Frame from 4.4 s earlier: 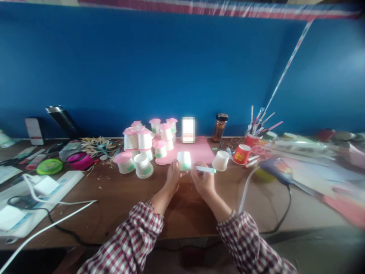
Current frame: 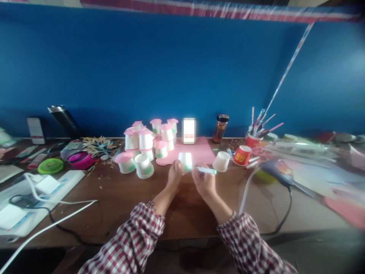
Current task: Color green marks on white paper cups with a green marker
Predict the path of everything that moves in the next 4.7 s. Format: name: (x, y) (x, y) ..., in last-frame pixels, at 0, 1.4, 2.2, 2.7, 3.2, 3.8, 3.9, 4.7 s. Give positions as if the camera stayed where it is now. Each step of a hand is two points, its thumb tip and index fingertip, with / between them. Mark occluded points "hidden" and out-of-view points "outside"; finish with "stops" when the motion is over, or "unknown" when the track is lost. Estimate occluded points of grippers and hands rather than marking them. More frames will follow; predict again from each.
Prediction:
white paper cup with green marks: (185, 162) (184, 161) (182, 158) (181, 156) (182, 157) stops
green marker: (205, 170) (205, 170) (205, 170) (202, 158) (204, 164) (204, 164) (205, 164) (201, 166)
left hand: (178, 161)/(183, 163) (177, 159)/(183, 159) (176, 155)/(183, 155) (171, 152)/(181, 154) (176, 154)/(182, 155) stops
right hand: (194, 167)/(192, 170) (195, 168)/(194, 168) (195, 166)/(194, 163) (195, 156)/(193, 152) (195, 162)/(193, 159) (195, 163)/(194, 159) (194, 164)/(193, 161) (192, 165)/(190, 162)

